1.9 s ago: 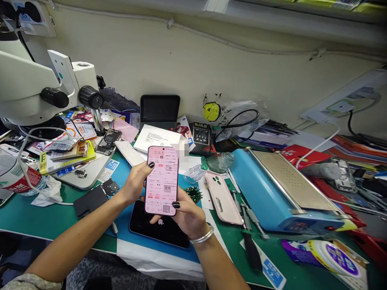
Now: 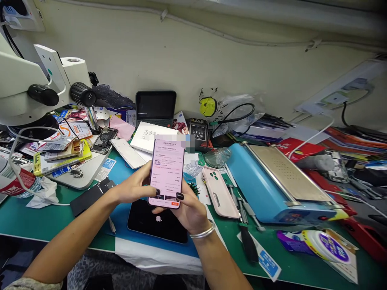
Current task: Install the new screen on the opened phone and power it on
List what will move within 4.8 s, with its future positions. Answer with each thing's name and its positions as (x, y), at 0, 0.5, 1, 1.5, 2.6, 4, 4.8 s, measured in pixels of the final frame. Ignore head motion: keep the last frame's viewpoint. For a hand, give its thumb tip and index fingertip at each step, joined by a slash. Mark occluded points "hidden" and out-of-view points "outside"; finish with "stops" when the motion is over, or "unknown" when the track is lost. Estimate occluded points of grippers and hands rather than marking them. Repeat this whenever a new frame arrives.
left hand: (160, 192)/(169, 165) (160, 194)/(173, 167) (161, 190)/(173, 166) (160, 189)/(172, 170) (160, 181)/(172, 169) (161, 179)/(170, 173) (162, 180)/(171, 173)
right hand: (173, 196)/(163, 168) (179, 194)/(167, 164) (180, 196)/(167, 165) (173, 205)/(166, 171) (172, 194)/(168, 172) (184, 183)/(167, 162) (190, 179)/(166, 163)

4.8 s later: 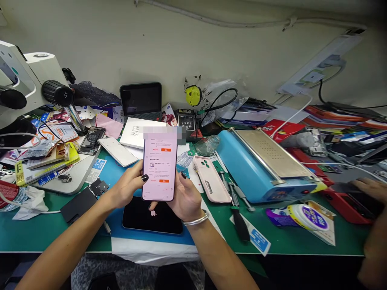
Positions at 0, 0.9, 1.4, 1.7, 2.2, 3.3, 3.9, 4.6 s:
right hand: (177, 172)/(154, 159) (174, 177)/(156, 159) (176, 177)/(157, 159) (176, 177)/(158, 166) (176, 177)/(157, 161) (179, 168)/(152, 166) (179, 168)/(149, 163) (176, 171)/(151, 166)

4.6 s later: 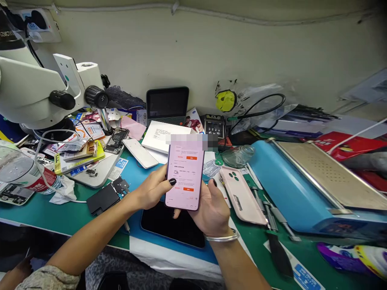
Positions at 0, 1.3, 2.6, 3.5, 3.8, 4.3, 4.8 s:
smartphone with pinkish lit screen: (185, 173) (299, 164) (302, 166) (299, 164) (296, 164) (294, 164) (292, 158)
black iPhone: (173, 226) (182, 221) (184, 231) stops
left hand: (178, 180)/(184, 172) (161, 231)/(178, 202) (187, 249)/(168, 215) (166, 273)/(165, 248) (164, 271)/(165, 249) (179, 266)/(180, 241) (184, 241)/(180, 210)
right hand: (206, 178)/(177, 169) (377, 201)/(277, 148) (372, 201)/(285, 154) (367, 196)/(279, 155) (362, 194)/(281, 155) (353, 191)/(274, 151) (348, 184)/(265, 146)

